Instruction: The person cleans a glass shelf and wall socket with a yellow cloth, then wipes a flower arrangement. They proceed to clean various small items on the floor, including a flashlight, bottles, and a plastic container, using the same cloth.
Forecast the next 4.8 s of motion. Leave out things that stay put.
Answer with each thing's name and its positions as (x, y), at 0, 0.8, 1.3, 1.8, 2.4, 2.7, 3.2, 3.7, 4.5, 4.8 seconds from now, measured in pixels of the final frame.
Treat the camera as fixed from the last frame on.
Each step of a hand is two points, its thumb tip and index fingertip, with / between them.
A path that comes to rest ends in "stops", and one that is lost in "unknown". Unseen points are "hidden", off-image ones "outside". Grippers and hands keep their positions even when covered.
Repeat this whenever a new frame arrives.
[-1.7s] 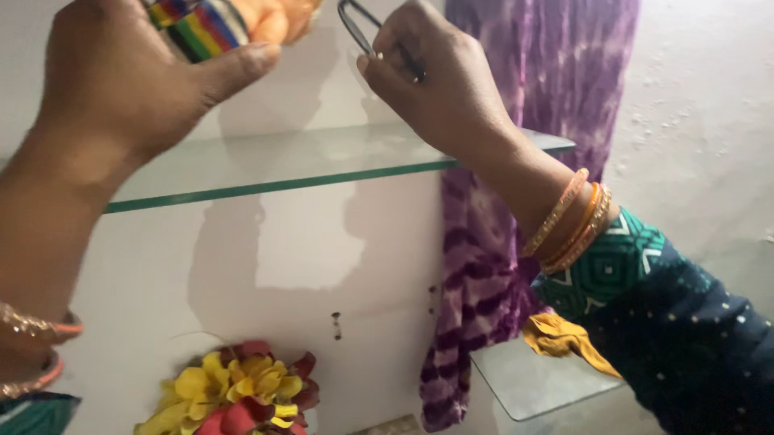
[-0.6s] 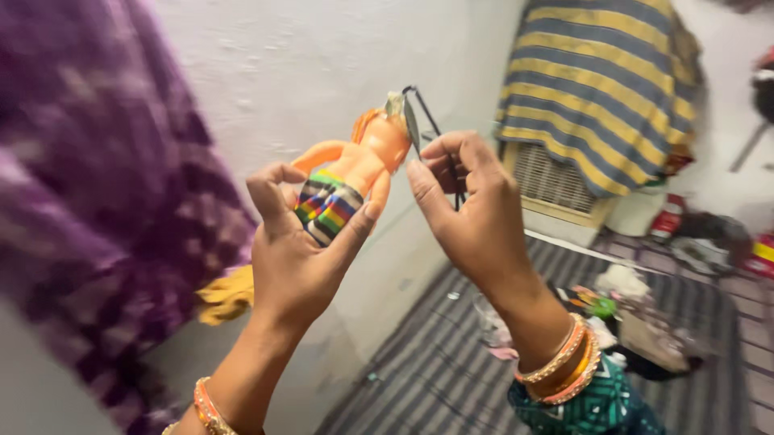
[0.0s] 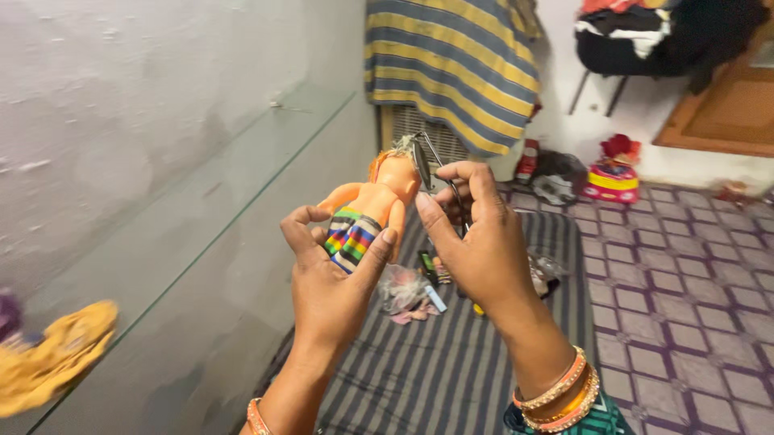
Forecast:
doll in colorful striped shorts: (373, 205) (489, 158) (508, 127) (490, 140) (472, 215) (469, 235) (471, 253) (481, 248) hidden hidden
black sunglasses: (438, 179) (522, 151) (527, 120) (504, 138) (485, 208) (480, 233) (478, 254) hidden hidden hidden
left hand: (388, 234)/(325, 214) (499, 174)/(459, 164) (519, 140)/(489, 136) (497, 156)/(482, 148) (480, 226)/(470, 220) (475, 245)/(466, 239) (479, 265)/(471, 254) (480, 248)/(472, 239) (472, 179)/(455, 160) (446, 153)/(423, 129)
right hand: (421, 202)/(444, 175) (510, 166)/(521, 150) (518, 133)/(522, 125) (504, 149)/(501, 142) (486, 217)/(481, 209) (481, 241)/(478, 234) (480, 268)/(477, 255) (484, 252)/(481, 243) (473, 183)/(464, 172) (450, 150)/(436, 141)

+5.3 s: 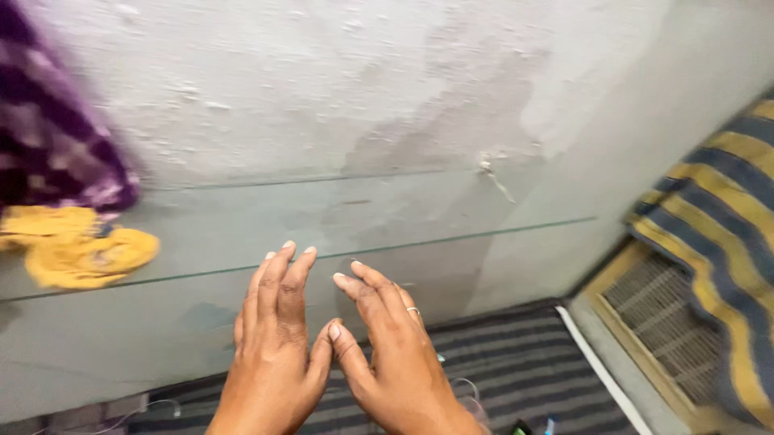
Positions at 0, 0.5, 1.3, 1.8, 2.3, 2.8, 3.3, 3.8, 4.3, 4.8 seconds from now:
yellow cloth: (75, 248) (75, 248) (63, 190) outside outside hidden hidden hidden hidden hidden
left hand: (331, 328)/(308, 247) (212, 272)/(180, 202) (100, 246)/(105, 199) (20, 225)/(23, 205) outside unknown
right hand: (334, 332)/(340, 280) (214, 279)/(211, 221) (112, 241)/(119, 215) (21, 254)/(47, 187) outside unknown

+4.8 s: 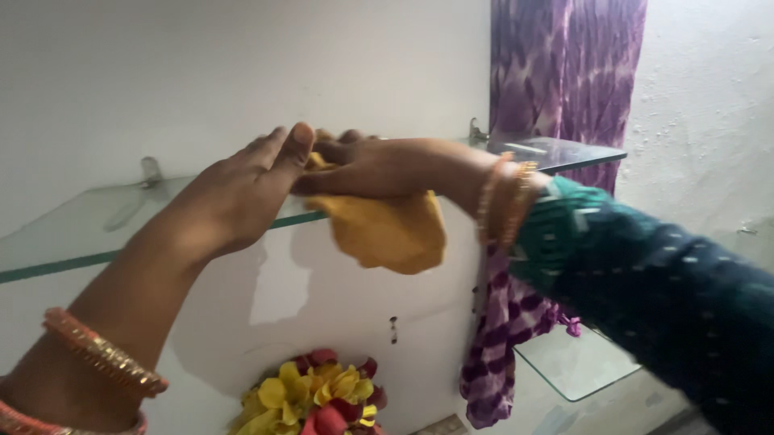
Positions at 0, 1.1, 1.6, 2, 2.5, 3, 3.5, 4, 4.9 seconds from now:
yellow cloth: (377, 217) (374, 194) (352, 213) (396, 175) (158, 256) (234, 262) (529, 183) (337, 192) (425, 162)
left hand: (303, 138)/(271, 133) (299, 151)/(249, 133) (141, 168)/(77, 133) (81, 165)/(35, 151) outside (51, 147)/(31, 99) (195, 195)/(171, 185) (132, 148)/(121, 141) (110, 149)/(112, 154)
right hand: (292, 197)/(281, 165) (319, 179)/(337, 155) (291, 185)/(286, 181) (363, 161)/(372, 144) (53, 216)/(73, 203) (140, 249)/(126, 201) (473, 167)/(464, 150) (276, 188)/(294, 172) (391, 147)/(406, 162)

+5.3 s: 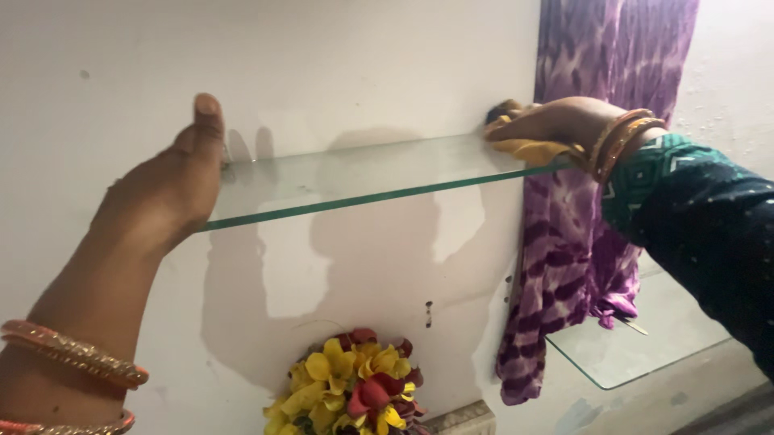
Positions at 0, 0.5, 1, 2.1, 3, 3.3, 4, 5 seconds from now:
yellow cloth: (530, 144) (311, 211) (331, 207) (288, 166) (589, 166) (607, 192) (614, 140) (525, 169)
left hand: (210, 107)/(200, 125) (141, 93)/(160, 94) (141, 147)/(149, 145) (210, 165)/(182, 114) (442, 157)/(369, 171) (573, 126)/(496, 158) (619, 149)/(528, 154) (400, 160)/(349, 154)
right hand: (489, 134)/(499, 126) (226, 184)/(240, 163) (267, 184)/(259, 171) (220, 231)/(208, 207) (556, 170)/(550, 128) (581, 151)/(552, 132) (588, 112)/(566, 118) (457, 138)/(468, 115)

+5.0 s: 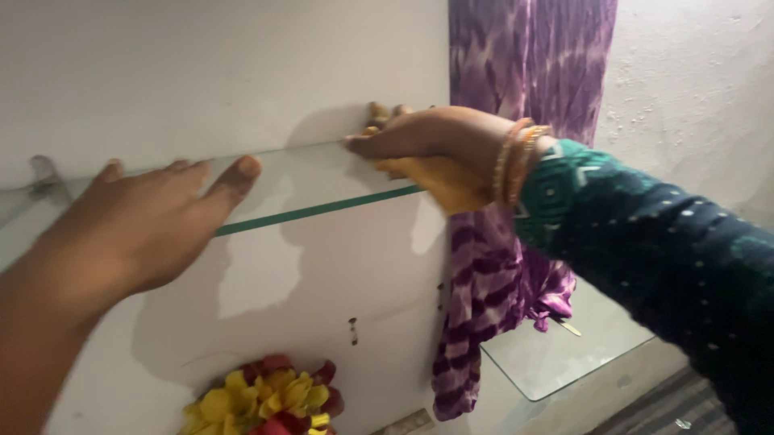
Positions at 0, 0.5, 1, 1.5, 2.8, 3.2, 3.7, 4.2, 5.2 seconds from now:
yellow cloth: (435, 176) (275, 205) (268, 189) (17, 264) outside (58, 237) (369, 188) (216, 272) (88, 253)
left hand: (236, 181)/(198, 170) (51, 152)/(24, 165) outside outside outside outside outside (55, 194)/(22, 276) outside
right hand: (350, 144)/(375, 116) (163, 183)/(202, 163) (195, 172)/(262, 188) outside outside (69, 266)/outside (355, 191)/(338, 148) (67, 222)/(107, 192) outside

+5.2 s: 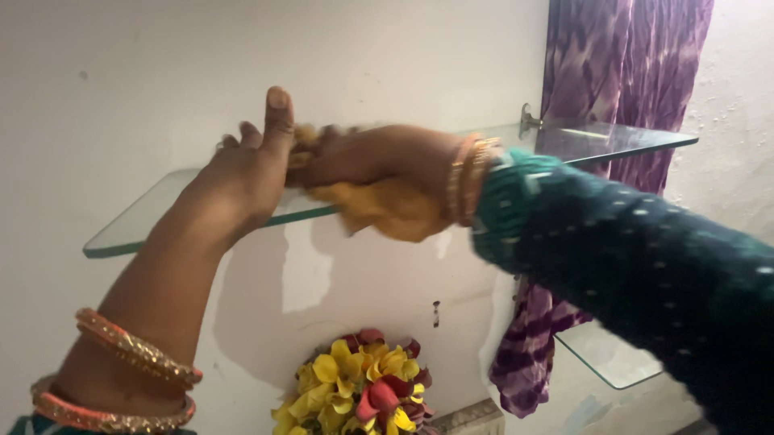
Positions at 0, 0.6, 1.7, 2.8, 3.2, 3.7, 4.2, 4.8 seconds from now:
yellow cloth: (377, 201) (451, 153) (398, 229) (292, 228) (239, 239) (323, 215) (535, 168) (535, 195)
left hand: (282, 102)/(242, 124) (291, 129)/(245, 147) (302, 111)/(262, 113) (149, 147)/(119, 121) (67, 146)/(7, 119) (265, 224)/(223, 183) (269, 216)/(213, 188) (536, 193)/(450, 154)
right hand: (324, 207)/(296, 189) (395, 160)/(374, 139) (346, 197)/(346, 183) (181, 202)/(203, 188) (121, 212)/(98, 211) (274, 246)/(244, 195) (518, 171)/(519, 137) (510, 191)/(505, 157)

